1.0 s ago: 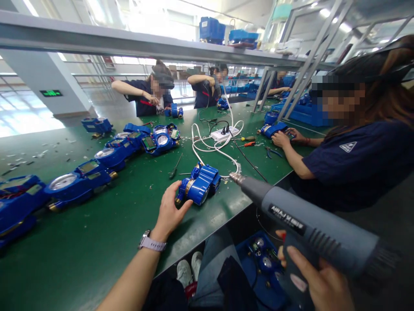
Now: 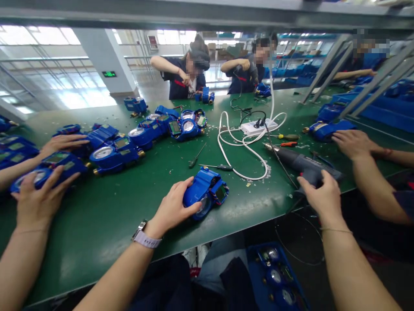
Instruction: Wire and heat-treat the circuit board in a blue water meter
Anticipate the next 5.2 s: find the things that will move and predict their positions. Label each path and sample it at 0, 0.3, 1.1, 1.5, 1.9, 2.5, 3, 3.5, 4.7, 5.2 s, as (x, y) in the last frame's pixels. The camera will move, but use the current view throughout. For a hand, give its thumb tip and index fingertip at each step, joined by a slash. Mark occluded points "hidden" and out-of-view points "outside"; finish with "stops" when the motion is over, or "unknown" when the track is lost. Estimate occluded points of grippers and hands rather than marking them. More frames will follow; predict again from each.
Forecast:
grey heat gun: (307, 168) (289, 169) stops
blue water meter: (205, 192) (199, 194) (199, 199) (199, 199) (199, 200) (201, 202) (202, 202) (202, 203) (201, 197) (195, 205)
LCD circuit board in blue holder: (221, 194) (219, 197) (213, 208) (212, 213) (212, 217) (219, 220) (221, 220) (220, 220) (214, 225) (213, 236)
left hand: (199, 201)/(193, 178) (196, 206)/(192, 181) (193, 203)/(191, 182) (194, 207)/(196, 189) (193, 209)/(196, 191) (197, 222)/(196, 194) (198, 222)/(196, 195) (199, 222)/(197, 195) (199, 217)/(195, 191) (186, 216)/(188, 191)
right hand: (294, 178)/(310, 170) (222, 206)/(211, 193) (218, 211)/(208, 197) (218, 216)/(205, 201) (216, 220)/(208, 208) (220, 221)/(220, 213) (219, 226)/(221, 215) (223, 226)/(227, 209) (212, 235)/(216, 225) (216, 241)/(218, 233)

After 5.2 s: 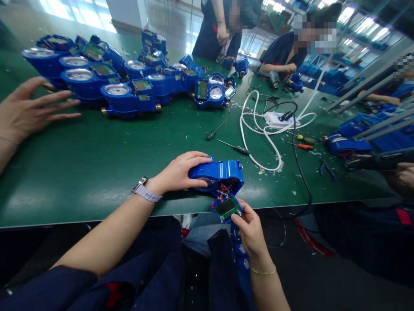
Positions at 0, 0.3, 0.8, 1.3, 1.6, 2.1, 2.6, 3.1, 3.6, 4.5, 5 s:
blue water meter: (219, 176) (217, 176) (220, 174) (229, 169) (229, 166) (229, 167) (228, 169) (226, 170) (228, 170) (226, 171) (223, 169)
LCD circuit board in blue holder: (227, 208) (227, 208) (232, 205) (251, 188) (252, 185) (240, 192) (239, 195) (244, 195) (246, 192) (243, 192) (231, 195)
left hand: (207, 184)/(213, 161) (203, 179)/(208, 159) (221, 190)/(219, 185) (225, 163)/(227, 163) (225, 171)/(234, 161) (229, 173)/(230, 171) (223, 170)/(232, 170) (227, 176)/(229, 175) (224, 171)/(228, 172) (223, 160)/(221, 163) (218, 183)/(216, 181)
right hand: (232, 213)/(231, 207) (234, 211)/(230, 203) (243, 204)/(234, 197) (261, 181)/(252, 183) (262, 178)/(254, 184) (249, 192)/(243, 187) (247, 198)/(241, 191) (253, 193)/(245, 188) (255, 189)/(245, 184) (252, 191)/(245, 187) (239, 201)/(235, 193)

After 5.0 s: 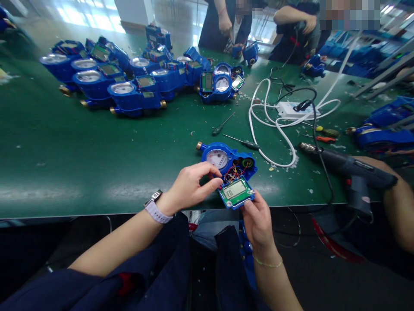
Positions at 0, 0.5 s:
LCD circuit board in blue holder: (236, 193) (218, 185)
left hand: (221, 180)/(220, 178) (223, 197)/(221, 171)
right hand: (245, 199)/(241, 191) (215, 217)/(223, 185)

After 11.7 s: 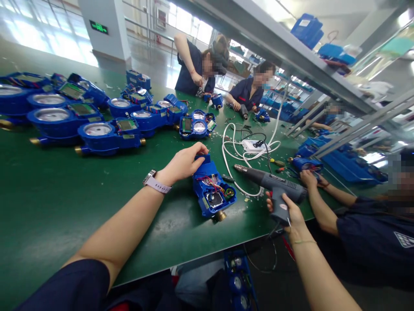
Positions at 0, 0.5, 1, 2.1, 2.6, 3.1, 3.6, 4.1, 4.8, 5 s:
grey heat gun: (275, 186) (258, 179) stops
blue water meter: (213, 190) (217, 194) (211, 197) (211, 197) (209, 197) (208, 197) (209, 195) (204, 198) (206, 211) (206, 212)
LCD circuit board in blue holder: (204, 164) hidden hidden (202, 159) (201, 158) (199, 159) (192, 175) (184, 195) (187, 242) (189, 245)
left hand: (203, 159)/(209, 154) (213, 196)/(219, 179) (216, 180)/(215, 183) (218, 184)/(215, 186) (214, 181)/(212, 184) (214, 181)/(211, 181) (212, 180)/(209, 179) (197, 196)/(200, 166) (192, 261)/(193, 221) (195, 263)/(196, 226)
right hand: (278, 195)/(272, 195) (253, 191)/(256, 181) (218, 188)/(218, 189) (216, 195)/(219, 188) (211, 198)/(212, 196) (214, 189)/(213, 193) (217, 196)/(218, 185) (216, 200)/(211, 201) (217, 228)/(217, 222) (217, 233)/(218, 221)

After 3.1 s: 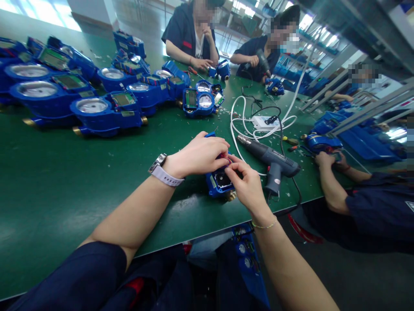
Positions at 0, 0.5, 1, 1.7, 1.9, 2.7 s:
blue water meter: (221, 177) (222, 175) (217, 178) (220, 191) stops
LCD circuit board in blue holder: (210, 136) (203, 154) (195, 175) (201, 220) (203, 223) (235, 227)
left hand: (227, 160)/(223, 161) (225, 159)/(221, 158) (210, 176)/(211, 144) (207, 237)/(205, 201) (210, 239)/(208, 206) (218, 232)/(221, 213)
right hand: (227, 169)/(225, 173) (230, 176)/(230, 165) (229, 180)/(224, 181) (231, 208)/(230, 202) (231, 212)/(231, 200) (250, 230)/(239, 221)

